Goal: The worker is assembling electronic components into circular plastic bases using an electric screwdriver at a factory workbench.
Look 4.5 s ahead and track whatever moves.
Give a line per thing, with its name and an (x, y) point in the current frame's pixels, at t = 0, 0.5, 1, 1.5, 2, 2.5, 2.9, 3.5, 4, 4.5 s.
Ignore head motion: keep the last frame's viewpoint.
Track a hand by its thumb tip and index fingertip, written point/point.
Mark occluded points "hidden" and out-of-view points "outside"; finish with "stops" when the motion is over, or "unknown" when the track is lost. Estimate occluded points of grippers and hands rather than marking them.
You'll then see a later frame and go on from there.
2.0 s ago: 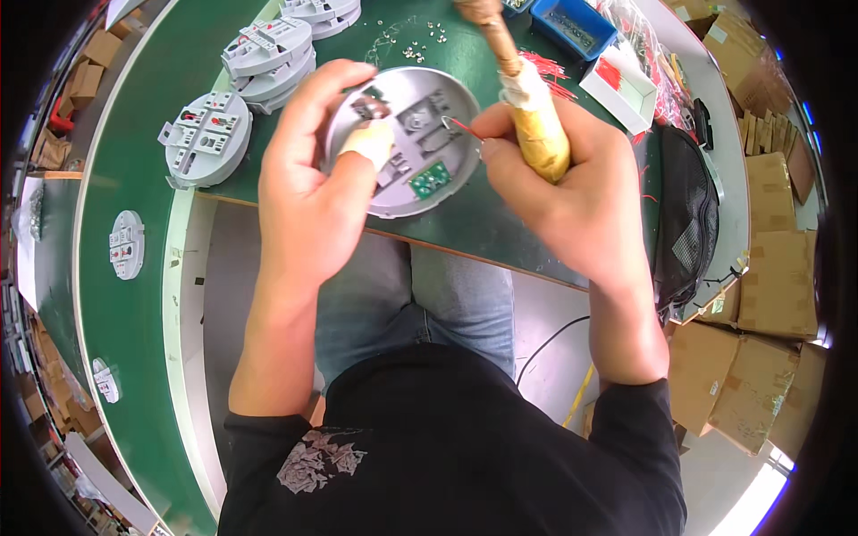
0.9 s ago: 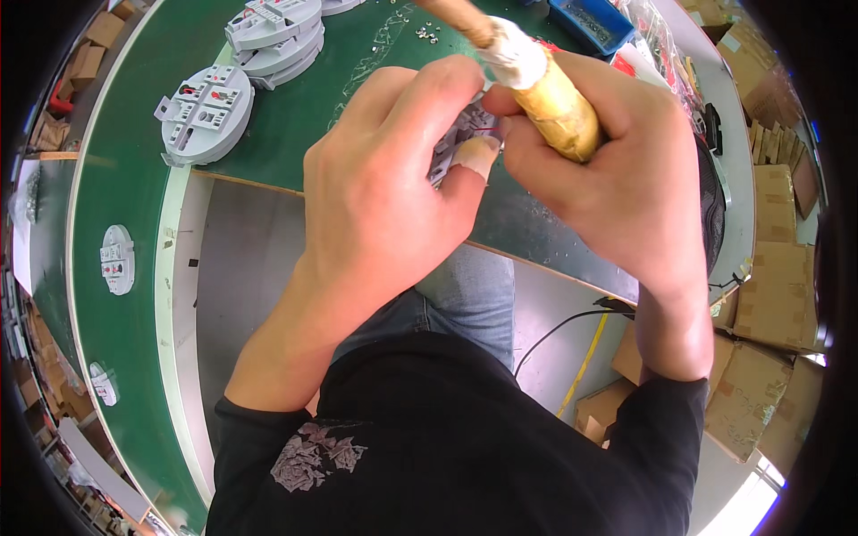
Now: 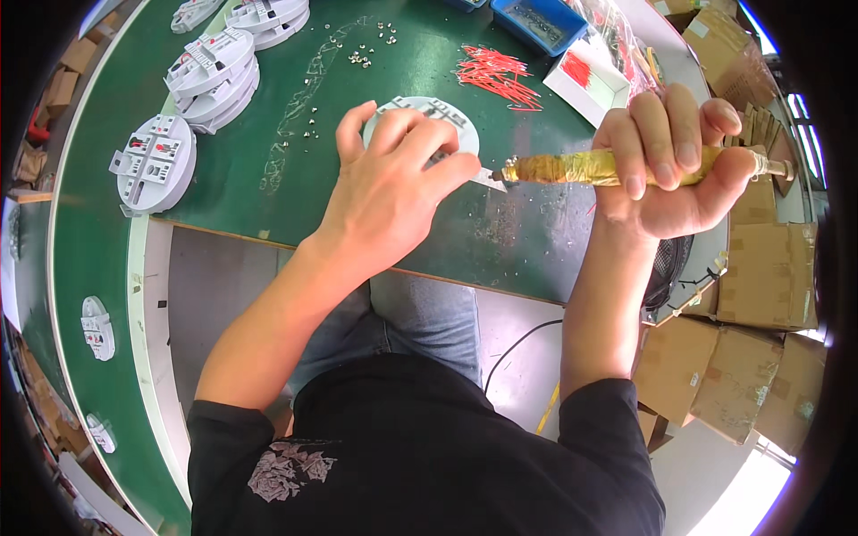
tape-wrapped yellow driver tool: (630, 167) (584, 169) (565, 149) (472, 156) (484, 112) (470, 94) (465, 87) (474, 56) (451, 17) (380, 21)
round gray plastic base: (422, 141) (395, 155) (330, 88) (301, 140) (319, 103) (319, 103) (319, 103) (343, 86) (374, 111) hidden
left hand: (437, 177)/(465, 159) (379, 175)/(402, 145) (309, 96)/(312, 52) (309, 212)/(319, 158) (373, 169)/(382, 131) (353, 139)/(354, 107) (343, 137)/(355, 97) (354, 135)/(356, 51) (392, 162)/(385, 83) unknown
right hand: (752, 177)/(739, 129) (750, 175)/(724, 140) (779, 135)/(755, 136) (732, 114)/(694, 89) (692, 78)/(623, 31) (641, 66)/(585, 25) (628, 26)/(584, 7) (605, 2)/outside outside outside

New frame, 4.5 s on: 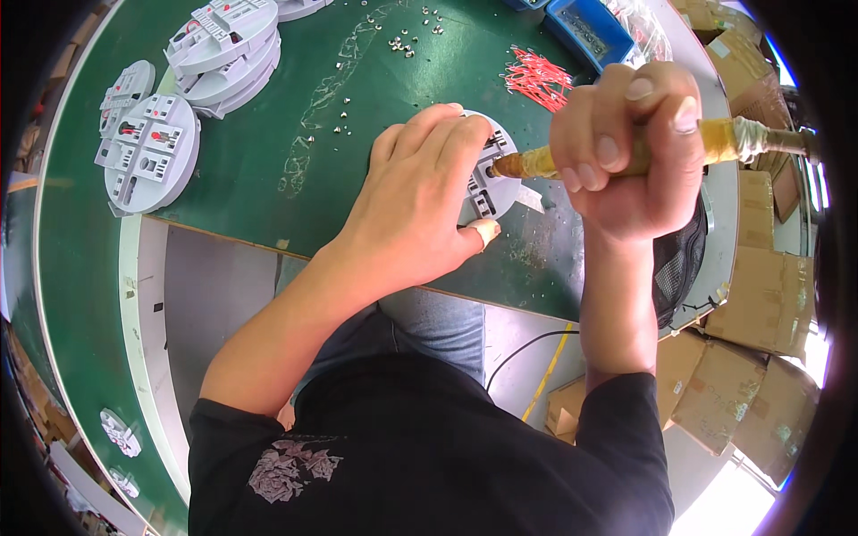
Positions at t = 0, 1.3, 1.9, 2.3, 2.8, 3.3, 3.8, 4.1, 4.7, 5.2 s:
tape-wrapped yellow driver tool: (643, 147) (673, 310) (644, 294) (645, 292) (636, 297) (649, 309) (678, 246) (685, 223) (578, 134) (667, 171)
round gray plastic base: hidden (471, 205) (445, 187) (441, 180) (443, 192) (339, 256) hidden (136, 533) stops
round gray plastic base: (121, 433) (121, 433) (121, 433) (121, 433) (121, 433) (121, 433) (152, 498) (174, 532) (64, 371) (386, 159)
short red wire: hidden (622, 296) (566, 306) (562, 274) hidden hidden hidden hidden hidden hidden
right hand: (701, 121)/(636, 89) (630, 309)/(625, 278) (582, 316)/(573, 296) (573, 293)/(587, 271) (559, 315)/(572, 275) (597, 301)/(588, 279) (754, 202)/(727, 175) (753, 199)/(728, 152) (581, 148)/(592, 146) (631, 174)/(629, 166)

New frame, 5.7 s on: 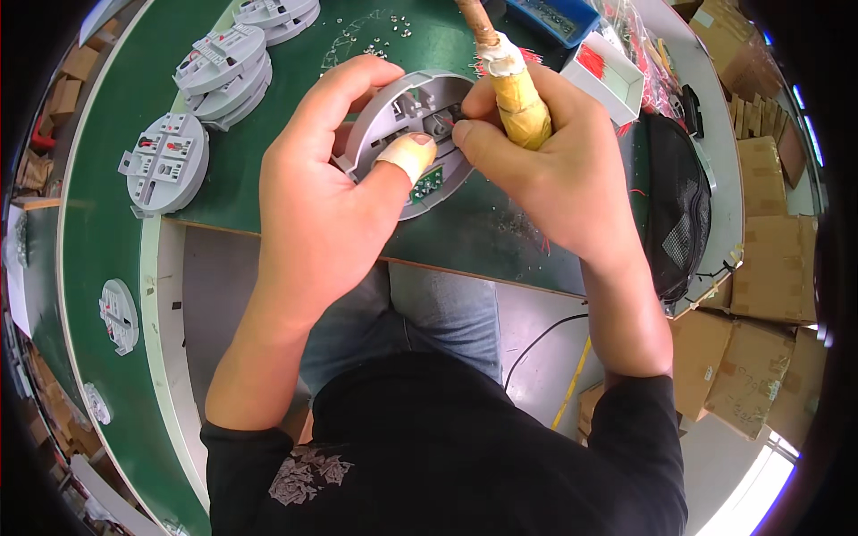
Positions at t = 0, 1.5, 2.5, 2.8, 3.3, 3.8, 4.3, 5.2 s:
tape-wrapped yellow driver tool: (520, 107) (515, 90) (645, 126) (645, 126) (716, 208) (716, 253) (693, 220) (647, 170)
round gray plastic base: (413, 145) (439, 121) (413, 117) stops
small bunch of red wires: (546, 245) (548, 253) (522, 161) (526, 143) (572, 145) hidden hidden hidden
left hand: (414, 144)/(397, 75) (416, 142)/(423, 92) (524, 175)/(527, 110) (506, 166)/(506, 121) (560, 170)/(560, 144) (594, 209)/(605, 151) (562, 208)/(573, 167) (467, 151)/(460, 111)
right hand: (468, 130)/(479, 114) (449, 116)/(471, 97) (781, 127)/(764, 101) (781, 129)/(765, 105) (793, 224)/(788, 203) (788, 275)/(787, 257) (776, 241)/(769, 213) (789, 216)/(784, 191)

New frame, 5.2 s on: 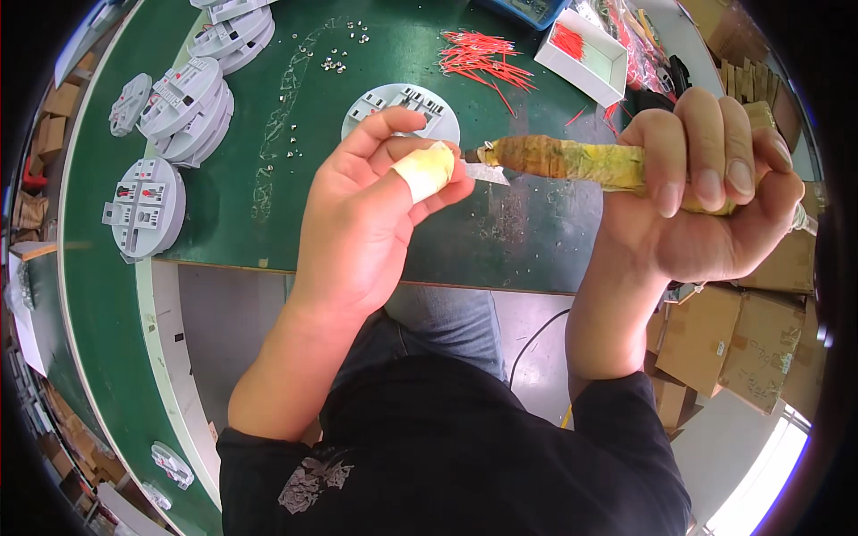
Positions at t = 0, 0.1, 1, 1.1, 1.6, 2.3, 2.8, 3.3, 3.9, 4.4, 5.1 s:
tape-wrapped yellow driver tool: (630, 167) (628, 166) (593, 123) (581, 108) (537, 96) (497, 65) (490, 127) (476, 171) (440, 190) (439, 151) (450, 180)
round gray plastic base: (399, 123) (399, 123) (431, 157) (430, 156) (423, 169) (419, 162) (366, 182) (361, 198) (319, 239) (316, 243) (326, 285)
short red wire: hidden hidden hidden hidden hidden hidden (386, 132) (390, 142) (349, 216) hidden hidden
left hand: (431, 164)/(423, 119) (426, 167)/(424, 120) (440, 212)/(429, 114) (440, 212)/(429, 116) (438, 217)/(419, 111) (453, 202)/(407, 106) (338, 232)/(328, 91) (381, 271)/(323, 107) (312, 306)/(287, 118) (348, 302)/(306, 119) (355, 338)/(302, 141)
right hand: (794, 213)/(789, 189) (789, 202)/(787, 186) (724, 86)/(680, 36) (710, 68)/(657, 14) (661, 31)/outside (415, 36)/(412, 32) (425, 114)/(421, 115) (397, 152)/(392, 130) (376, 219)/(358, 197) (365, 197)/(376, 162) (370, 219)/(389, 216)

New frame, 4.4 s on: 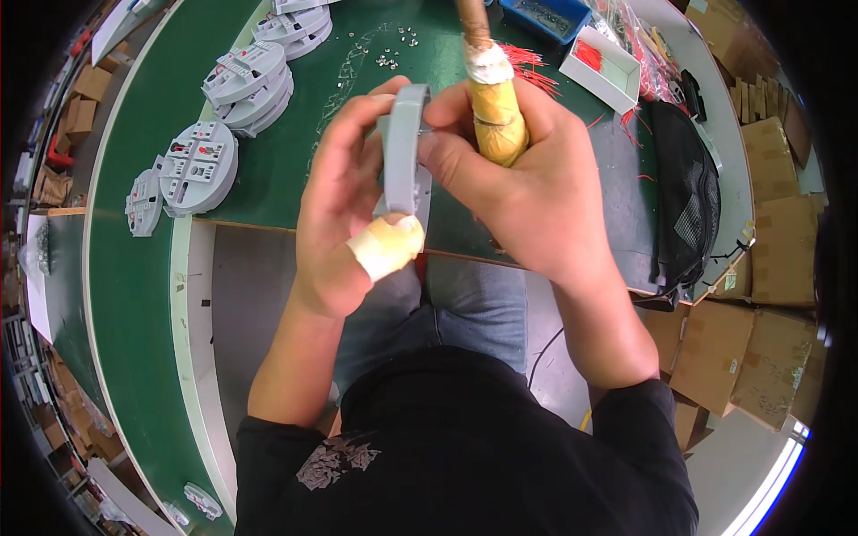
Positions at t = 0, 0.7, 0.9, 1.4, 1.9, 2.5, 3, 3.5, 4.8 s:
tape-wrapped yellow driver tool: (496, 118) (505, 139) (499, 134) (488, 143) (469, 172) (527, 141) (639, 144) (642, 132) (541, 83)
round gray plastic base: (405, 161) (418, 183) (403, 173) (408, 201) (307, 223) (118, 404) stops
round gray plastic base: (143, 201) (143, 201) (143, 201) (143, 201) (143, 201) (143, 201) (143, 201) (120, 251) outside
left hand: (415, 230)/(387, 87) (421, 258)/(390, 97) (415, 252)/(390, 102) (392, 224)/(400, 125) (320, 207)/(303, 138) (121, 411)/(112, 413) (169, 479)/(171, 491) (151, 288)/(125, 270) outside
right hand: (435, 149)/(445, 123) (440, 163)/(452, 168) (433, 167)/(450, 175) (421, 174)/(443, 180) (433, 196)/(456, 197) (503, 164)/(503, 150) (640, 97)/(629, 58) (608, 131)/(604, 113) (543, 99)/(555, 100)

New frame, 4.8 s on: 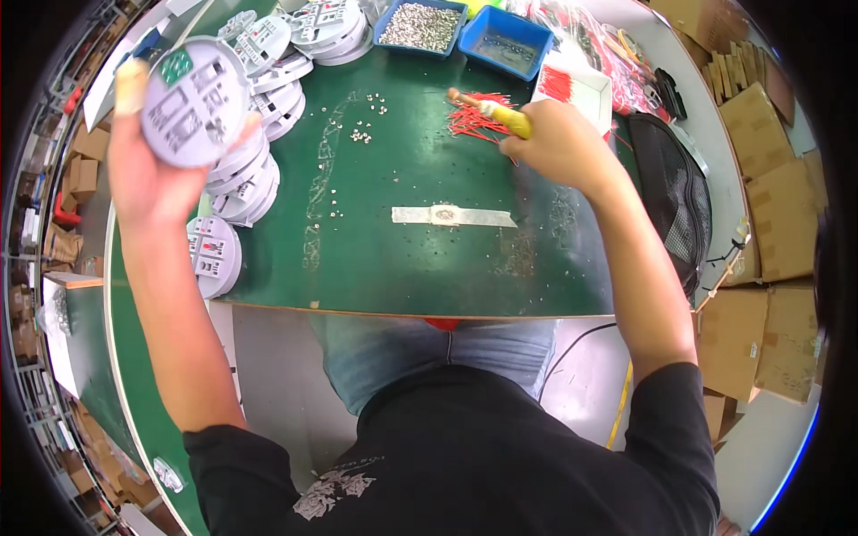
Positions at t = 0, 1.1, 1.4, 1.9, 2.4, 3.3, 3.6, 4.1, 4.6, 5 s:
tape-wrapped yellow driver tool: (512, 121) (535, 146) (506, 173) (497, 169) (483, 180) (519, 154) (599, 171) (588, 176) (578, 187) (575, 171)
round gray plastic base: (194, 103) (387, 219) (417, 217) (412, 227) (409, 223) (383, 179) (424, 200) (426, 204) (426, 204) (436, 205)
short red wire: hidden (484, 174) (447, 195) (437, 198) (432, 209) (398, 163) hidden hidden hidden hidden
left hand: (157, 73)/(197, 52) (376, 225)/(342, 168) (412, 230)/(396, 158) (422, 233)/(398, 163) (419, 232)/(401, 174) (399, 189)/(369, 141) (458, 247)/(467, 215) (443, 211)/(409, 163) (453, 227)/(405, 159) (460, 249)/(430, 161)
right hand: (517, 139)/(531, 135) (497, 182)/(500, 184) (458, 203)/(459, 181) (446, 202)/(453, 187) (446, 210)/(456, 186) (483, 152)/(479, 132) (714, 125)/(670, 96) (705, 125)/(670, 120) (700, 134)/(648, 121) (679, 105)/(631, 93)

